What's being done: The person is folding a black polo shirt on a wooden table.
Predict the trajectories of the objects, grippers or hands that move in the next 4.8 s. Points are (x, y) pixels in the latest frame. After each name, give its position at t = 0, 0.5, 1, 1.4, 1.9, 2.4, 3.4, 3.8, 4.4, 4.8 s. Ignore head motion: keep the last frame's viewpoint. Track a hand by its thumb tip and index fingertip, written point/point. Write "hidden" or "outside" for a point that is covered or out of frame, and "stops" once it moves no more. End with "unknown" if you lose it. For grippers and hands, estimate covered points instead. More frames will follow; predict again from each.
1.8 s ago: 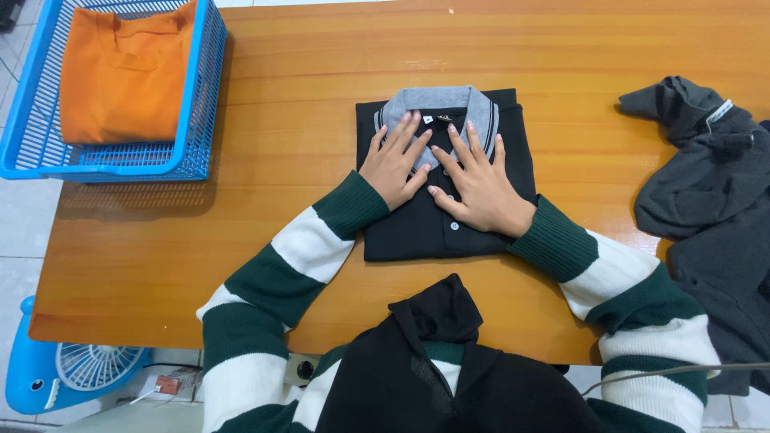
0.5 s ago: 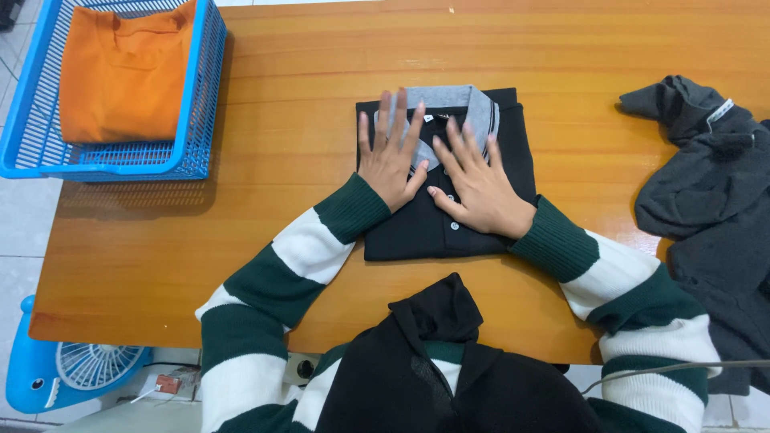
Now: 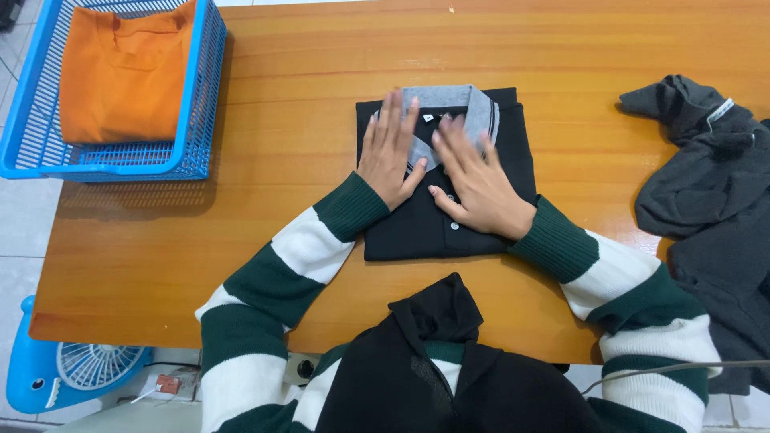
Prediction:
left hand: (426, 163)/(415, 105) (424, 159)/(407, 99) (424, 164)/(420, 123) (424, 165)/(420, 123) (424, 162)/(416, 115) (424, 162)/(415, 114) (422, 163)/(412, 118) (422, 164)/(411, 120) (396, 137)/(391, 95) (372, 119)/(358, 82)
right hand: (433, 192)/(436, 140) (434, 190)/(431, 136) (434, 192)/(430, 148) (434, 192)/(430, 149) (432, 189)/(435, 133) (434, 190)/(440, 131) (435, 192)/(437, 138) (434, 192)/(431, 147) (477, 140)/(477, 98) (492, 123)/(519, 78)

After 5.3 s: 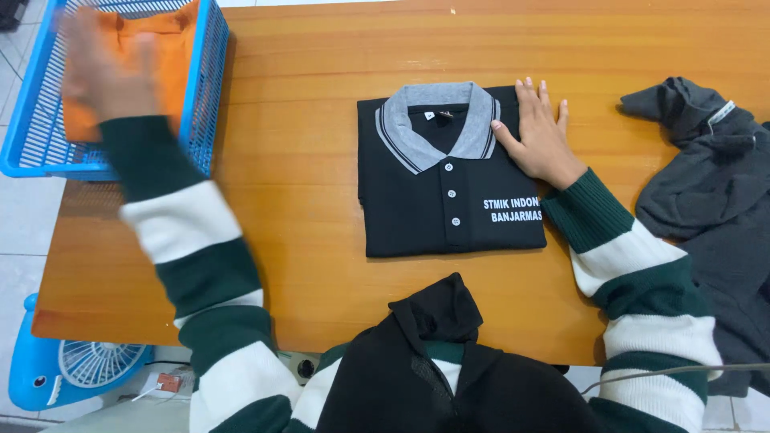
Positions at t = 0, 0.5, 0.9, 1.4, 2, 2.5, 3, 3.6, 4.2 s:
blue plastic basket with folded orange shirt: (117, 83) (124, 85) (131, 85) (135, 96) (136, 103) (149, 115) (166, 110) (246, 105) (338, 136)
black polo shirt with grey collar: (450, 172) (450, 172) (450, 172) (450, 172) (465, 164) (504, 156) stops
left hand: (142, 54)/(80, 18) (37, 149)/(10, 148) (42, 153)/(43, 146) (52, 162)/(62, 166) (41, 165)/(49, 172) (80, 185)/(79, 186) (70, 171)/(95, 155) (153, 152)/(157, 134) (254, 194)/(235, 160)
right hand: (496, 126)/(523, 83) (501, 125)/(526, 82) (504, 127)/(529, 85) (502, 127)/(526, 84) (517, 113)/(536, 76) (417, 71)/(432, 6) (241, 135)/(256, 96) (348, 156)/(340, 126) (434, 204)/(435, 164)

